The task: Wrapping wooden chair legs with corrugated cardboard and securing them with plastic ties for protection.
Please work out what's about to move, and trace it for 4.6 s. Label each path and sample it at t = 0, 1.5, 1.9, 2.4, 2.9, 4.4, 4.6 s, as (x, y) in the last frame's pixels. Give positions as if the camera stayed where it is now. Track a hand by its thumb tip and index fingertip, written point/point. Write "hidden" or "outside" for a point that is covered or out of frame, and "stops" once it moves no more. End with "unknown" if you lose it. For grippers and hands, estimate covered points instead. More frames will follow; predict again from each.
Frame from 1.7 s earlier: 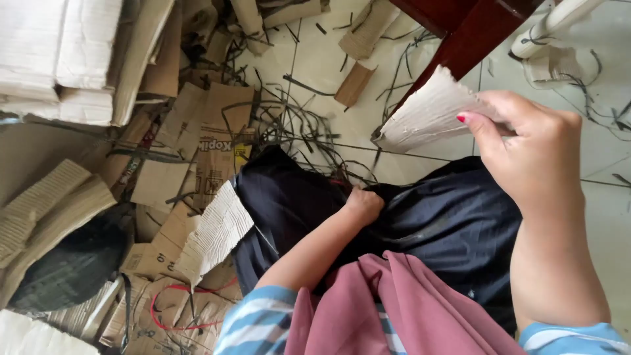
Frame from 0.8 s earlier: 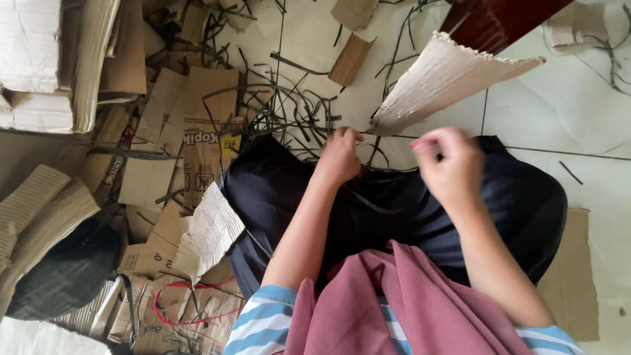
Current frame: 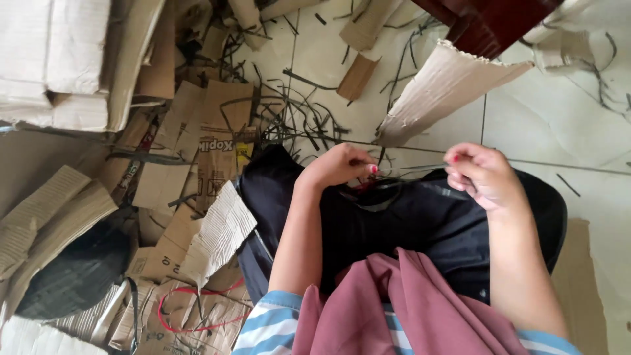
grey plastic tie strip: (412, 172) (391, 165) (384, 165) (394, 148) (334, 100) (332, 93) (328, 89)
left hand: (370, 171)/(372, 171) (388, 186)/(388, 167) (288, 135)/(265, 120) (370, 149)/(374, 155) (294, 98)/(292, 80) (336, 121)/(347, 114) (328, 127)/(340, 130)
right hand: (450, 159)/(447, 157) (399, 161)/(398, 154) (423, 179)/(416, 173) (419, 153)/(413, 152) (379, 115)/(379, 117) (429, 210)/(427, 207) (443, 219)/(426, 221)

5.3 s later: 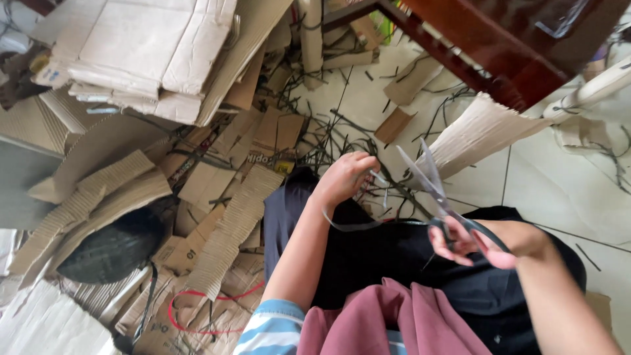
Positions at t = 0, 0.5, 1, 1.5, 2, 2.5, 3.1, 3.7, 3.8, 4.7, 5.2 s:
black-handled scissors: (444, 205) (428, 224) (432, 240) (417, 226) (425, 233) (447, 212) (367, 135) (379, 74) (384, 73) (375, 200) (359, 177)
grey plastic tie strip: (367, 202) (386, 183) (365, 208) (362, 206) (385, 186) (381, 143) (355, 156) (363, 131) (364, 129) (319, 124) (311, 125)
left hand: (366, 175)/(374, 170) (376, 179)/(381, 175) (368, 172)/(378, 167) (380, 173)/(382, 168) (380, 179)/(384, 175) (357, 161)/(358, 164) (368, 165)/(365, 171) (348, 147)/(357, 156) (350, 146)/(358, 156) (317, 122)/(322, 127) (314, 124)/(318, 132)
right hand: (514, 253)/(436, 243) (501, 276)/(444, 266) (477, 296)/(440, 275) (485, 273)/(428, 268) (480, 302)/(439, 270) (461, 238)/(459, 250) (361, 168)/(372, 167) (381, 98)/(386, 104) (386, 94)/(390, 100) (412, 225)/(368, 240) (397, 183)/(349, 213)

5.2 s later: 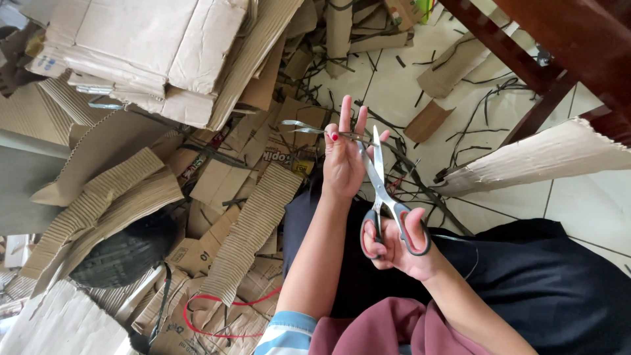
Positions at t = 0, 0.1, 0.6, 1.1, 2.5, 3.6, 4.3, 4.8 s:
corrugated cardboard wrap: (537, 158) (537, 158) (537, 158) (537, 158) (537, 158) (537, 158) (504, 160) (488, 167)
black-handled scissors: (382, 195) (381, 188) (387, 174) hidden hidden hidden hidden hidden
grey plastic tie strip: (330, 133) (330, 134) (311, 136) (342, 121) (505, 223) (550, 112) (517, 133) (518, 140)
left hand: (333, 132)/(337, 140) (337, 134)/(340, 142) (312, 135)/(320, 141) (349, 137)/(362, 134) (489, 218)/(491, 215) (490, 123)/(503, 99) (448, 151)/(449, 146) (459, 137)/(467, 123)
right hand: (427, 207)/(368, 233) (420, 198)/(366, 222) (404, 173)/(380, 201) (389, 171)/(386, 171) (511, 238)/(512, 207) (584, 114)/(576, 113) (533, 139)/(522, 131) (519, 129)/(521, 132)

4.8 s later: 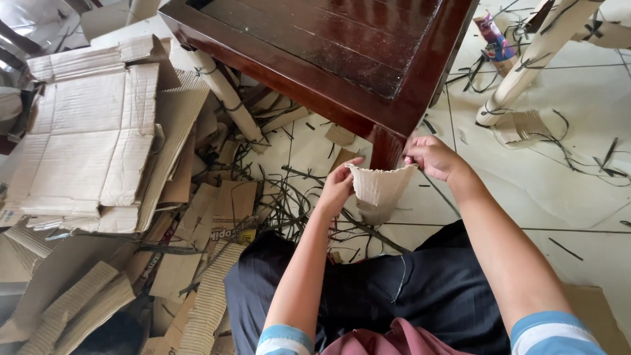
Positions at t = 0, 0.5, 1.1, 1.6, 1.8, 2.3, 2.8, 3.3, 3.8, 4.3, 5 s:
corrugated cardboard wrap: (380, 189) (389, 182) (393, 189) (384, 181) (388, 182) (400, 183) (410, 178) (412, 169) (403, 160) (394, 156) (385, 161)
grey plastic tie strip: (404, 160) (428, 161) (389, 178) (354, 193) (351, 174) (385, 175) (425, 173) (416, 172) (430, 167) (428, 170) (400, 171)
left hand: (357, 170)/(361, 157) (336, 180)/(336, 168) (359, 175)/(364, 172) (351, 207)/(346, 210) (342, 185)/(343, 198) (375, 210)/(372, 210) (410, 200)/(427, 188) (428, 186)/(435, 181) (418, 180)/(427, 176) (415, 176)/(422, 173) (387, 166)/(379, 159)
right hand: (404, 151)/(407, 153) (440, 170)/(431, 155) (425, 183)/(429, 184) (426, 174)/(420, 168) (432, 167)/(422, 159) (401, 169)/(439, 158) (443, 173)/(459, 169) (435, 204)/(432, 206) (438, 178)/(448, 163) (446, 162)/(449, 168) (411, 169)/(413, 171)

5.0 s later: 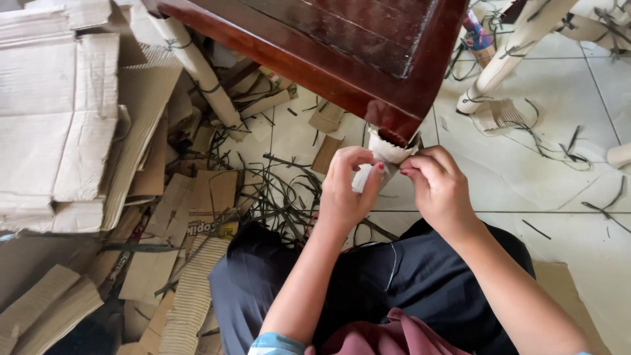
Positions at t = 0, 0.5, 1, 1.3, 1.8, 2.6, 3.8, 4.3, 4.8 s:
grey plastic tie strip: (392, 166) (382, 164) (397, 158) (383, 150) (390, 149) (402, 162) (390, 150) (384, 159) (386, 156)
left hand: (380, 161)/(372, 154) (397, 174)/(393, 174) (368, 175)/(360, 184) (344, 146)/(345, 153) (354, 130)/(354, 139) (392, 159)/(386, 152) (393, 160)/(392, 161) (389, 170)/(380, 144) (396, 167)/(386, 165)
right hand: (403, 164)/(404, 165) (404, 175)/(404, 172) (428, 141)/(427, 143) (425, 160)/(425, 163) (422, 156)/(413, 171) (415, 177)/(414, 184) (407, 158)/(403, 161) (402, 160)/(394, 166) (406, 159)/(400, 167)

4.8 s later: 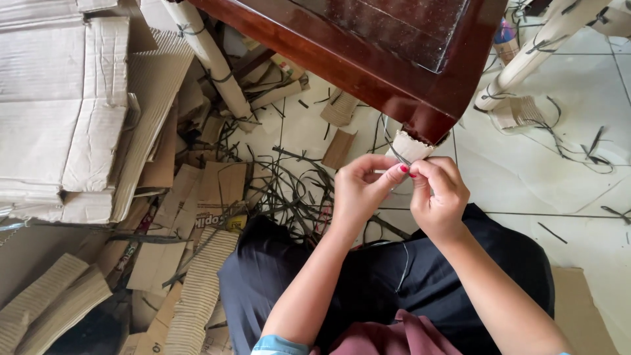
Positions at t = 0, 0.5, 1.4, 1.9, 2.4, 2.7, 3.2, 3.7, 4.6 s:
grey plastic tie strip: (401, 161) (403, 161) (408, 169) (388, 181) stops
grey plastic tie strip: hidden hidden hidden hidden hidden (353, 216) (351, 203) (328, 200) (347, 199)
left hand: (406, 169)/(395, 167) (402, 168)/(400, 169) (380, 159)/(382, 161) (330, 251)/(323, 246) (307, 218)/(303, 213) (301, 217)/(305, 209) (353, 222)/(349, 209) (330, 201)/(327, 202) (346, 207)/(356, 204)
right hand: (417, 162)/(411, 169) (410, 165)/(407, 170) (438, 147)/(434, 157) (387, 246)/(387, 239) (337, 241)/(331, 235) (363, 221)/(366, 209) (356, 222)/(357, 218) (362, 219)/(360, 215) (409, 237)/(401, 231)

